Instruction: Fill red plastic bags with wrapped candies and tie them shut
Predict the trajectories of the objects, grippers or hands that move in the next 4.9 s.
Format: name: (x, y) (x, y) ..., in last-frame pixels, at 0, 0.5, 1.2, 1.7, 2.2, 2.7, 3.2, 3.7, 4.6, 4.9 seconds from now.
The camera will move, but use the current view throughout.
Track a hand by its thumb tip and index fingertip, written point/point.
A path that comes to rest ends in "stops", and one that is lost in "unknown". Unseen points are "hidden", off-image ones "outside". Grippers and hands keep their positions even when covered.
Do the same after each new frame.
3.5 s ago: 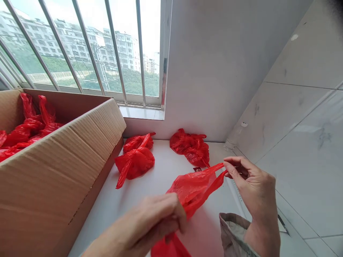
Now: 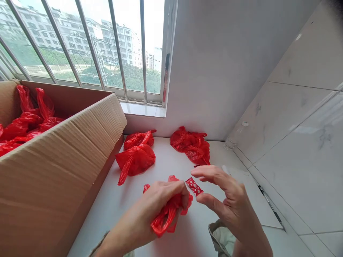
red plastic bag with candies: (169, 211) (175, 209) (172, 199) (168, 200) (167, 188) (173, 179) (172, 190) (174, 194) (174, 193) (172, 191)
left hand: (180, 210)/(189, 214) (174, 182)/(177, 196) (172, 187)/(172, 186) (172, 173)/(164, 182) (156, 173)/(151, 183) (149, 176)/(143, 184) (158, 193)/(151, 188) (171, 184)/(180, 181) (172, 184)/(176, 184) (169, 180)/(171, 182)
right hand: (196, 195)/(191, 178) (186, 169)/(173, 169) (184, 174)/(182, 177) (182, 175)/(181, 180) (196, 160)/(199, 169) (202, 155)/(202, 161) (200, 167)/(194, 166) (188, 186)/(181, 185) (184, 178)/(178, 183) (184, 177)/(179, 176)

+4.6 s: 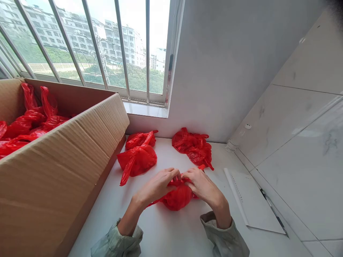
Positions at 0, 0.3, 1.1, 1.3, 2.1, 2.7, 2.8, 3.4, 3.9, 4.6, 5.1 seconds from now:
red plastic bag with candies: (176, 195) (175, 193) (173, 195) (172, 194) (172, 196) (173, 197) (172, 197) (173, 196) (170, 189) (169, 193) (171, 190)
left hand: (175, 186)/(178, 186) (172, 181)/(173, 184) (173, 186)/(171, 186) (170, 184)/(169, 186) (170, 183)/(170, 187) (170, 183)/(169, 187) (170, 183)/(169, 187) (172, 184)/(172, 186) (162, 176)/(157, 178) (163, 182)/(168, 182) (169, 179)/(170, 179)
right hand: (186, 180)/(181, 184) (187, 178)/(181, 178) (183, 181)/(179, 184) (184, 180)/(179, 185) (180, 179)/(177, 183) (180, 180)/(179, 184) (181, 180)/(179, 184) (183, 179)/(180, 183) (191, 176)/(190, 180) (187, 177)/(187, 181) (181, 178)/(178, 174)

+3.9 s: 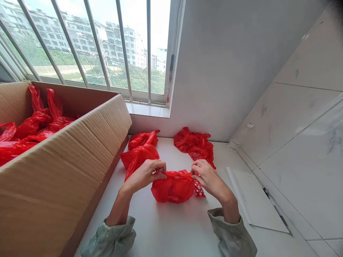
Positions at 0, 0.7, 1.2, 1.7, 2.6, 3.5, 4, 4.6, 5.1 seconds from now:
red plastic bag with candies: (173, 187) (172, 191) (174, 189) (177, 185) (179, 184) (180, 195) (188, 198) (180, 207) (173, 200)
left hand: (165, 175)/(160, 177) (166, 181)/(171, 180) (172, 177)/(173, 178) (171, 173)/(171, 174) (176, 190)/(178, 161) (170, 155)/(165, 163) (194, 180)/(184, 180) (200, 201)/(195, 209) (182, 166)/(180, 185)
right hand: (194, 175)/(193, 179) (190, 175)/(189, 180) (184, 176)/(181, 172) (196, 169)/(193, 172) (198, 166)/(197, 158) (223, 164)/(220, 167) (220, 175)/(213, 169) (199, 197)/(180, 191) (200, 189)/(190, 194)

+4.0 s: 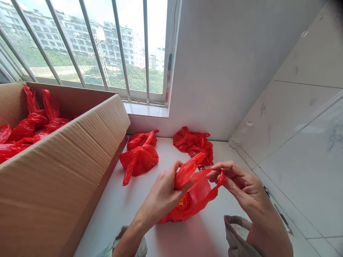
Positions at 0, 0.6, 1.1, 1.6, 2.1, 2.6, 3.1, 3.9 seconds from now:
red plastic bag with candies: (186, 200) (179, 210) (171, 203) (167, 203) (171, 206) (168, 194) (164, 196) (164, 190)
left hand: (192, 181)/(182, 181) (199, 202)/(193, 211) (180, 167)/(178, 187) (185, 173)/(185, 183) (181, 188)/(182, 187) (165, 159)/(167, 169) (163, 157)/(165, 165) (163, 177)/(149, 178)
right hand: (219, 176)/(212, 170) (197, 199)/(178, 194) (198, 191)/(189, 195) (185, 201)/(184, 203) (184, 179)/(175, 169) (194, 167)/(192, 172) (177, 211)/(176, 192) (188, 176)/(183, 180)

